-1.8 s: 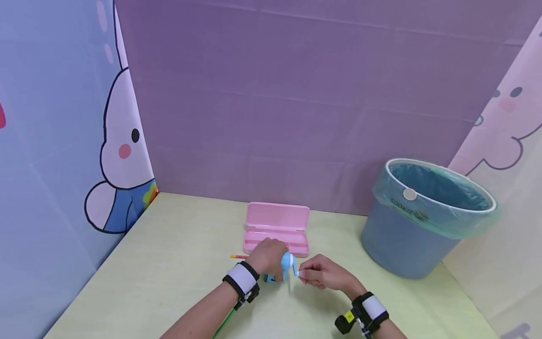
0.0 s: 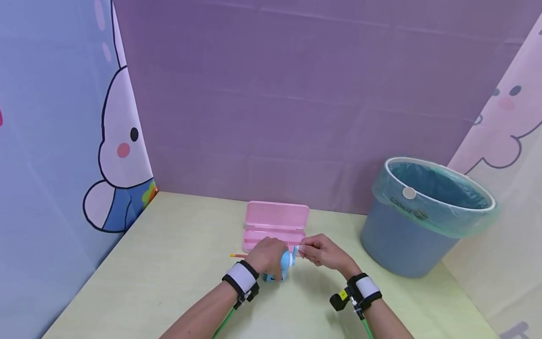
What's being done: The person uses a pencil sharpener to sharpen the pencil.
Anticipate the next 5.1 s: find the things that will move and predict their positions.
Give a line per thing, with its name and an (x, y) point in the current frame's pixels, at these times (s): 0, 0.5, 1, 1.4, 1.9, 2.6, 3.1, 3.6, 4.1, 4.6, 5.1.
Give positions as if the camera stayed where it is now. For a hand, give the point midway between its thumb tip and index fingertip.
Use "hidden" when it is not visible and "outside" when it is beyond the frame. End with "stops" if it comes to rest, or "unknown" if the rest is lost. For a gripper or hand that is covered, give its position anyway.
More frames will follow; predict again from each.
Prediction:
blue pencil sharpener crank handle: (296, 251) (295, 250) (295, 249) (293, 248) (293, 249) (292, 252) (294, 259) (293, 260) (293, 264) (293, 265) (293, 269)
right hand: (296, 248) (295, 245) (295, 243) (293, 244) (293, 245) (292, 250) (293, 257) (294, 264) (292, 267) (293, 268) (293, 274)

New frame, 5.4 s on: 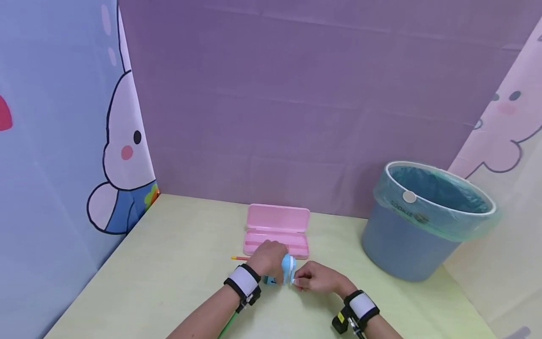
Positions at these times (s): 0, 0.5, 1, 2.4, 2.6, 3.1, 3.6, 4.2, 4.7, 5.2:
blue pencil sharpener crank handle: (293, 273) (294, 274) (293, 275) (296, 272) (295, 272) (296, 269) (297, 267) (297, 261) (297, 258) (296, 256)
right hand: (293, 279) (293, 280) (294, 281) (297, 276) (297, 275) (297, 270) (297, 266) (297, 259) (297, 256) (296, 252)

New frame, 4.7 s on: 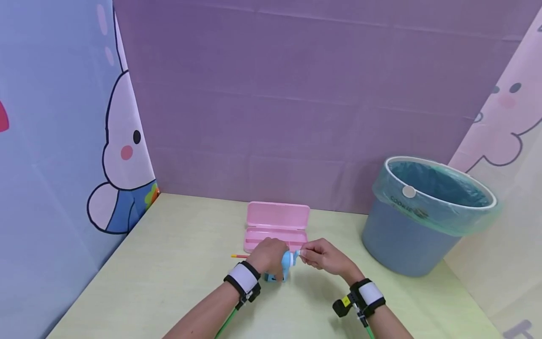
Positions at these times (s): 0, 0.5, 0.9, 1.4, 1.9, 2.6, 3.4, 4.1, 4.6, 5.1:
right hand: (297, 253) (296, 249) (296, 247) (295, 244) (294, 242) (293, 244) (292, 247) (292, 252) (293, 253) (294, 258)

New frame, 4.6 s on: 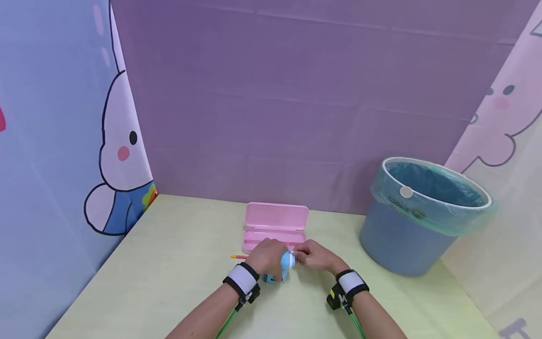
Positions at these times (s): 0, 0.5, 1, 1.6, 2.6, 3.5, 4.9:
blue pencil sharpener crank handle: (293, 256) (293, 260) (293, 262) (293, 264) (292, 272) (294, 271) (296, 260)
right hand: (291, 253) (292, 259) (292, 263) (292, 268) (292, 279) (294, 276) (295, 258)

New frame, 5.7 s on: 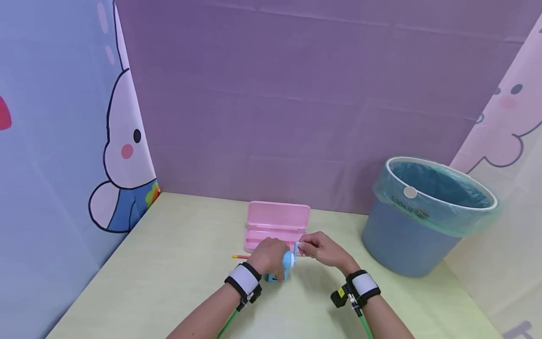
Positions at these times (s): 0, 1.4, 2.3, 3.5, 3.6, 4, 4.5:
blue pencil sharpener crank handle: (296, 250) (294, 254) (294, 263) (293, 270) stops
right hand: (297, 245) (293, 253) (292, 266) (294, 277) (294, 276) (296, 276) (296, 273)

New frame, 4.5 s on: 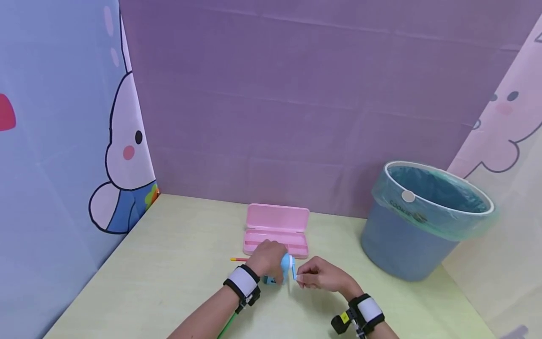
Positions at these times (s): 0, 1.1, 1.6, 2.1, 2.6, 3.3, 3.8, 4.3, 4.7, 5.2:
blue pencil sharpener crank handle: (295, 272) (297, 263) (296, 259) (295, 257) (295, 253) (292, 256) (292, 258) (293, 262) (293, 265) (292, 269)
right hand: (295, 275) (297, 261) (295, 257) (294, 253) (293, 248) (289, 251) (290, 255) (289, 262) (289, 268) (289, 275)

